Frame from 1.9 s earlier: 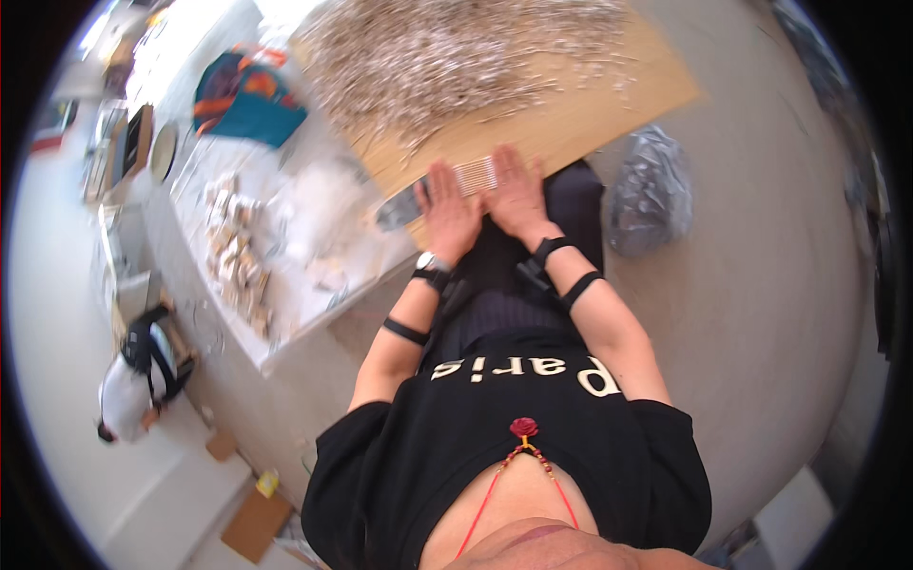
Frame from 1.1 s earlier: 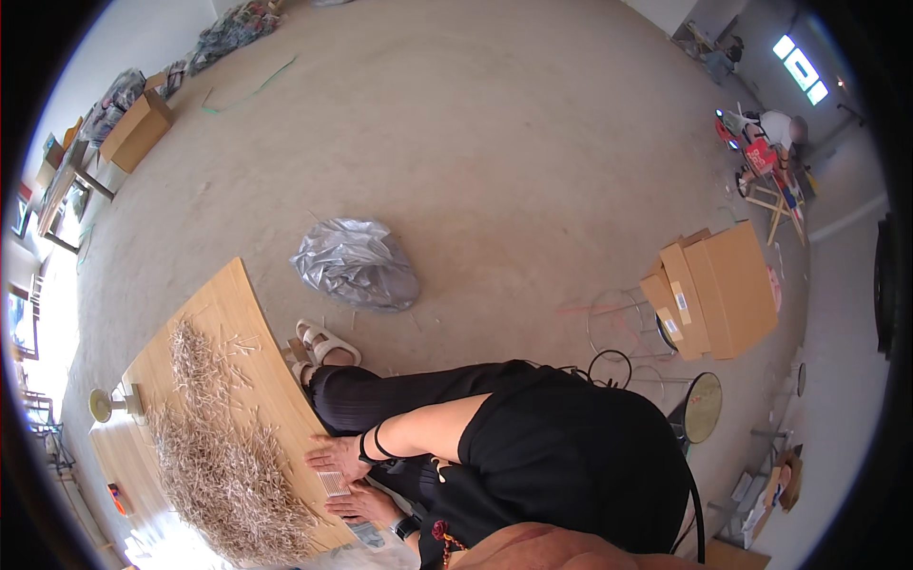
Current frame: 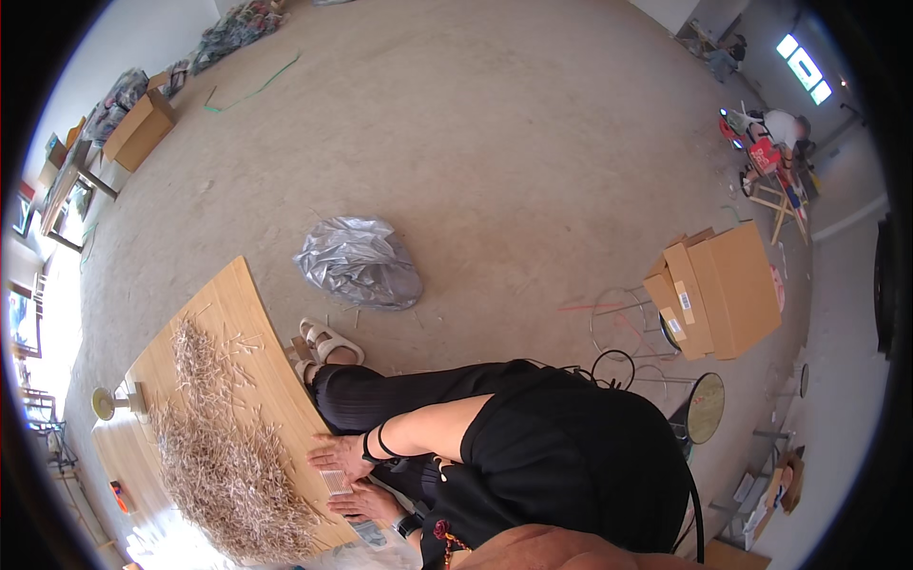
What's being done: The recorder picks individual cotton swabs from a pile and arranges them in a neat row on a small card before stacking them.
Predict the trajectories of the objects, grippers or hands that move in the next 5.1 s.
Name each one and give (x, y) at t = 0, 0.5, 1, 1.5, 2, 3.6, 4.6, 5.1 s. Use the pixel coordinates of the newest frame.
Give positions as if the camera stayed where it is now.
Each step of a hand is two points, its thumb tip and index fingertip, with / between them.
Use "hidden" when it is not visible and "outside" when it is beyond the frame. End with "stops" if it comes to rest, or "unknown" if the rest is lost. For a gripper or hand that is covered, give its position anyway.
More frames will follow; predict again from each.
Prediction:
left hand: (351, 480)/(328, 499) (352, 483)/(329, 500) (352, 478)/(328, 496) (350, 477)/(327, 497) (354, 470)/(334, 497) (351, 471)/(325, 481) (354, 469)/(325, 480) (358, 478)/(329, 492)
right hand: (341, 491)/(313, 471) (345, 492)/(315, 471) (344, 484)/(315, 466) (343, 485)/(313, 464) (357, 477)/(326, 462) (356, 489)/(323, 473) stops

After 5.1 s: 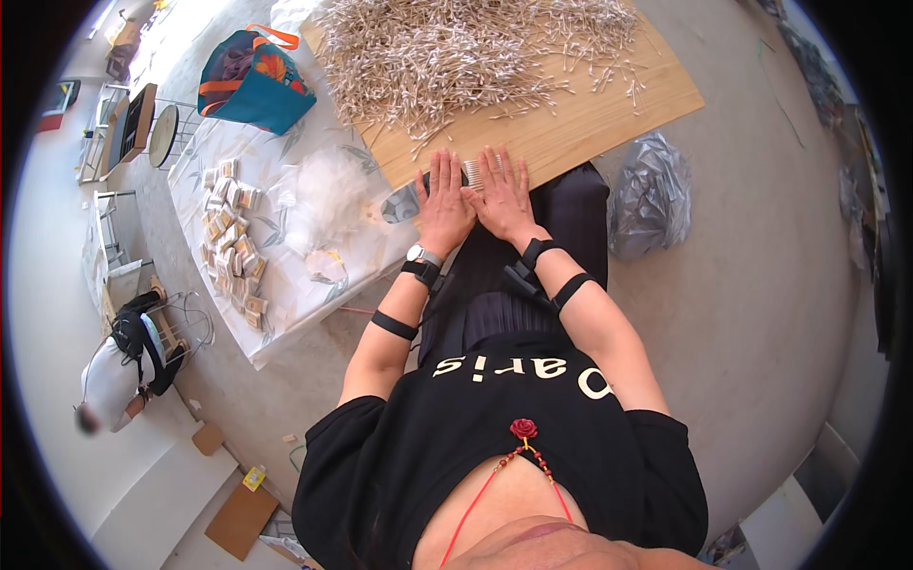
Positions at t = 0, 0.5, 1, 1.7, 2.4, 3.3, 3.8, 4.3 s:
left hand: (473, 193)/(453, 155) (481, 190)/(466, 152) (476, 194)/(454, 157) (478, 193)/(461, 159) (481, 191)/(464, 158) (450, 215)/(443, 183) (326, 286)/(306, 286) (321, 283)/(300, 281)

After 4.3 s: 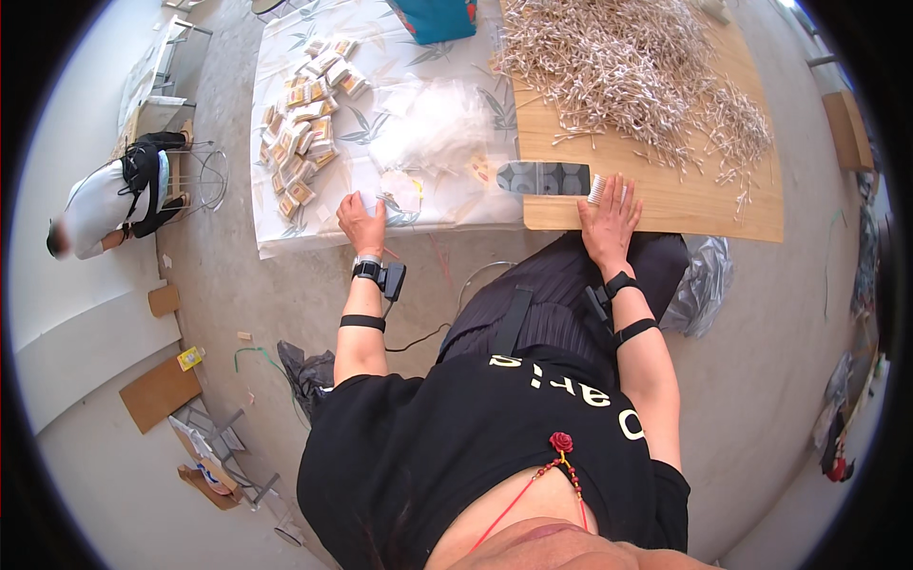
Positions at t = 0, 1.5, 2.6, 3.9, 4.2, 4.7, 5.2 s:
small yellow label card: hidden (558, 176) (584, 182) (584, 180) (587, 186) (585, 185) hidden
left hand: (379, 204)/(359, 191) (547, 176)/(545, 169) (583, 180)/(577, 175) (586, 178)/(579, 167) (584, 186)/(584, 165) (585, 199)/(601, 174) (567, 185)/(583, 165)

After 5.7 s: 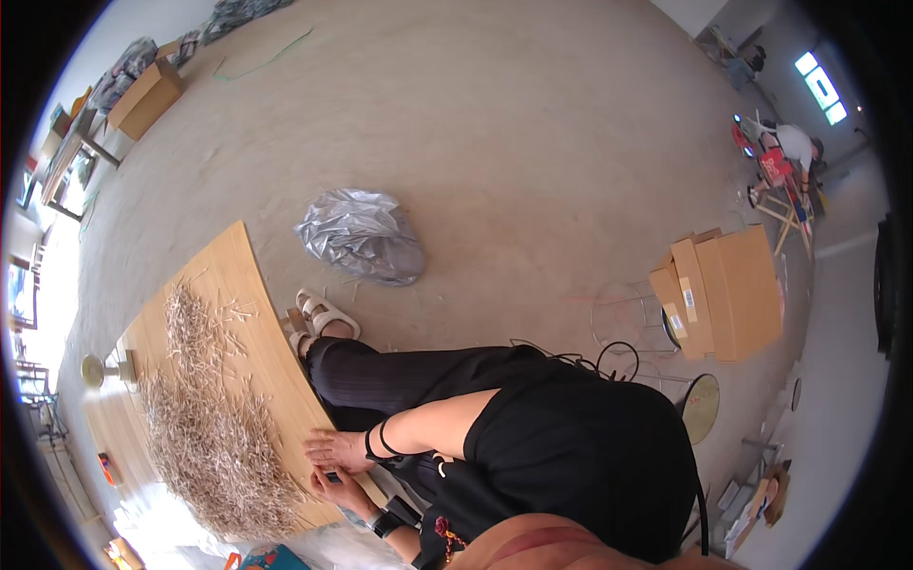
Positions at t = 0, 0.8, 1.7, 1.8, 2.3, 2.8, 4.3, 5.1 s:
row of cotton swabs: hidden hidden (331, 452) (330, 449) (323, 456) (329, 447) (322, 439) (337, 476)
small yellow label card: hidden hidden (331, 459) (332, 456) (323, 462) (330, 453) (325, 446) (341, 483)
left hand: (337, 468)/(312, 465) (336, 468)/(312, 465) (251, 457)/(222, 455) (217, 447)/(189, 447) (327, 473)/(305, 467) (364, 506)/(342, 508) (378, 514)/(358, 520) (367, 505)/(353, 511)
right hand: (340, 475)/(311, 465) (342, 478)/(313, 466) (353, 467)/(320, 453) (353, 465)/(319, 450) (351, 462)/(316, 448) (352, 461)/(315, 446) (347, 455)/(310, 439) (363, 490)/(326, 478)

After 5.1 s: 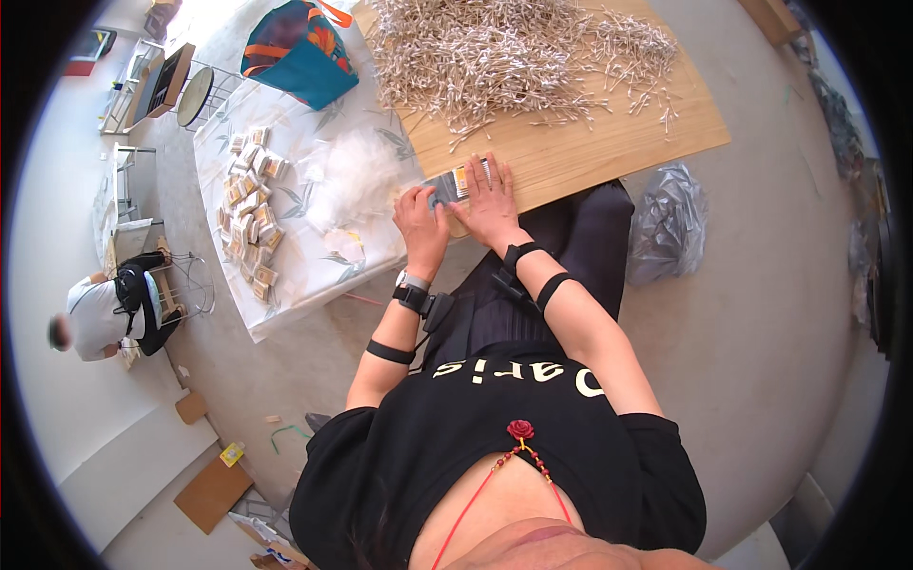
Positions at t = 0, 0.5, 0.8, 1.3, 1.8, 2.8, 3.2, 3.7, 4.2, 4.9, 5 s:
left hand: (438, 207)/(432, 189) (454, 183)/(437, 188) (453, 186)/(437, 188) (451, 185)/(435, 187) (446, 188)/(435, 189) (422, 176)/(407, 180) (421, 173)/(405, 179) (423, 173)/(406, 181) (429, 174)/(414, 183) (439, 191)/(431, 197) (440, 190)/(432, 196)

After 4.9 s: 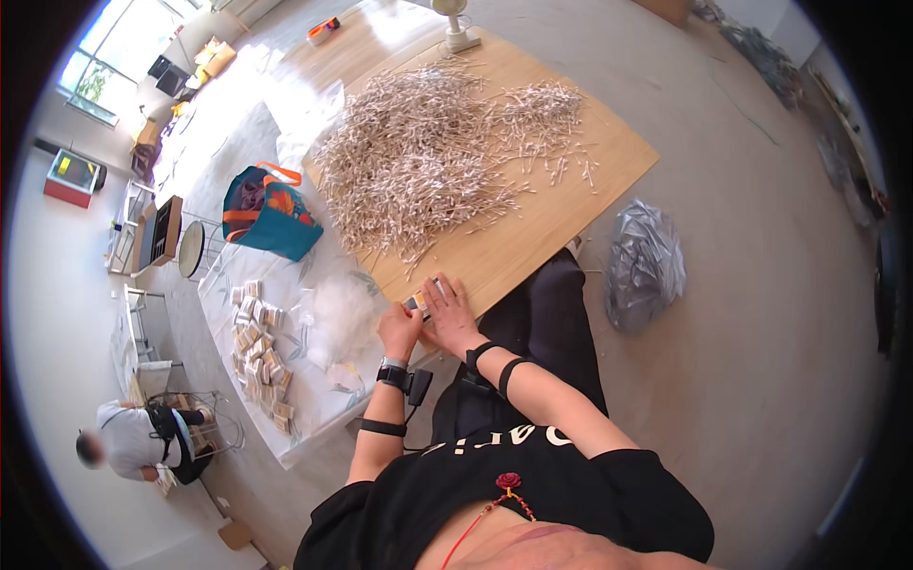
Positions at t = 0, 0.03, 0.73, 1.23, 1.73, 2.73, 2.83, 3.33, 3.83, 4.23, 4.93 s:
left hand: (413, 312)/(408, 318) (414, 311)/(409, 317) (417, 308)/(412, 314) (415, 307)/(410, 313) (411, 312)/(407, 317) (411, 312)/(408, 317) (412, 311)/(408, 316) (412, 310)/(409, 315) (379, 318)/(390, 323) (387, 312)/(402, 321) (390, 313)/(405, 321)

